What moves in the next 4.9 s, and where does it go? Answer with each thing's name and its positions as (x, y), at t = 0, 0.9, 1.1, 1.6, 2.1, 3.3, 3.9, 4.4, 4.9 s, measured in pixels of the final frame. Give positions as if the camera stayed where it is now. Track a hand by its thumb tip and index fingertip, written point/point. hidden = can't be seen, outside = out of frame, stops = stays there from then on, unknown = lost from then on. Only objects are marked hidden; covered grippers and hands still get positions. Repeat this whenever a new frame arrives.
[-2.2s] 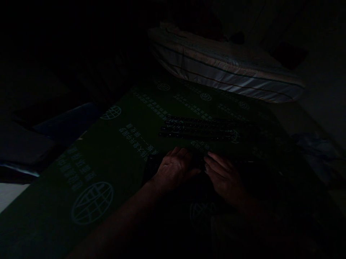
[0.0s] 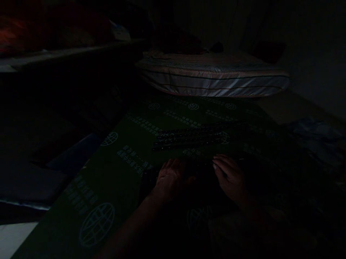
right hand: (217, 166)/(211, 163) (223, 162)/(217, 159) (224, 161)/(219, 158) (227, 159)/(222, 156) (228, 159)/(222, 156) (219, 161)/(214, 159) (206, 131)/(206, 132) (203, 127)/(202, 126) (202, 127)/(203, 128)

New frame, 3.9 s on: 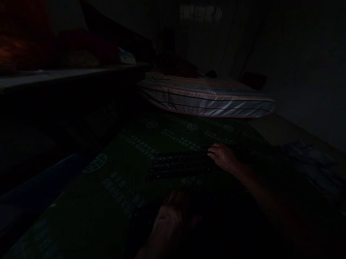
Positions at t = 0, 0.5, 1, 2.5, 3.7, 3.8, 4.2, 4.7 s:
black keycap: hidden hidden (203, 149) (204, 193) (203, 194) (204, 195) hidden hidden
left hand: (196, 213)/(192, 203) (193, 211)/(192, 197) (193, 211)/(192, 198) (202, 218)/(193, 206) stops
right hand: (209, 155)/(208, 157) (205, 149)/(204, 148) (204, 150)/(204, 151) (212, 212)/(207, 211) (211, 213)/(207, 214) (211, 212)/(208, 214) (212, 221)/(206, 212) (218, 218)/(213, 206)

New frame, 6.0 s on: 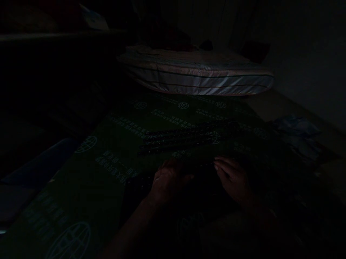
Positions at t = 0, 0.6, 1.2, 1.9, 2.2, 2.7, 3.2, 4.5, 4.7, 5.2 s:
black keycap: hidden hidden hidden (197, 125) (193, 130) (196, 161) (195, 162) (197, 165) hidden hidden
right hand: (218, 168)/(212, 166) (210, 142)/(206, 144) (198, 126)/(196, 126) (197, 126)/(197, 127) (196, 137)/(194, 137) (203, 175)/(199, 174) (202, 175)/(197, 175) (203, 177)/(198, 177) (203, 181)/(197, 177) (201, 187)/(197, 178)

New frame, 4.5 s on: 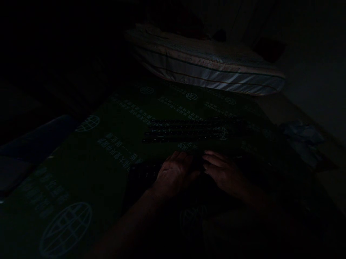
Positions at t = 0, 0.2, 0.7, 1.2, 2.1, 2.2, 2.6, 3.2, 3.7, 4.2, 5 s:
black keycap: hidden hidden hidden hidden hidden hidden hidden hidden hidden (207, 118) (211, 128)
left hand: (197, 172)/(192, 163) (197, 172)/(192, 163) (197, 172)/(192, 162) (197, 171)/(193, 161) (194, 177)/(203, 168) (193, 177)/(203, 169) (192, 176)/(201, 168) (194, 174)/(196, 164) (194, 175)/(197, 165) (195, 175)/(197, 165) (193, 175)/(201, 167)
right hand: (208, 169)/(203, 169) (208, 174)/(202, 169) (206, 180)/(202, 170) (213, 175)/(207, 169) (225, 166)/(221, 159) (228, 163)/(223, 158) (227, 144)/(222, 143) (210, 117)/(208, 117) (207, 119)/(205, 118) (207, 119)/(206, 120) (212, 130)/(207, 130)

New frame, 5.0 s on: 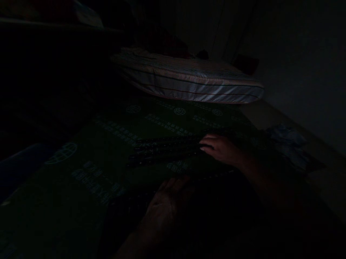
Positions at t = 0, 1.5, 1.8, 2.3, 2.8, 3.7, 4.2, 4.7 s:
black keycap: (201, 145) (197, 194) (196, 194) (195, 195) (195, 197) (177, 181) (183, 182) hidden
left hand: (186, 202)/(195, 191) (202, 205)/(197, 195) (199, 202)/(194, 192) (198, 204)/(193, 192) (198, 205)/(194, 195) (176, 183)/(177, 177) (181, 189)/(184, 180) (190, 200)/(189, 183)
right hand: (202, 148)/(198, 148) (196, 204)/(195, 203) (196, 205)/(195, 202) (197, 206)/(195, 204) (197, 208)/(195, 208) (215, 195)/(211, 192) (220, 194)/(217, 190) (219, 195)/(217, 190)

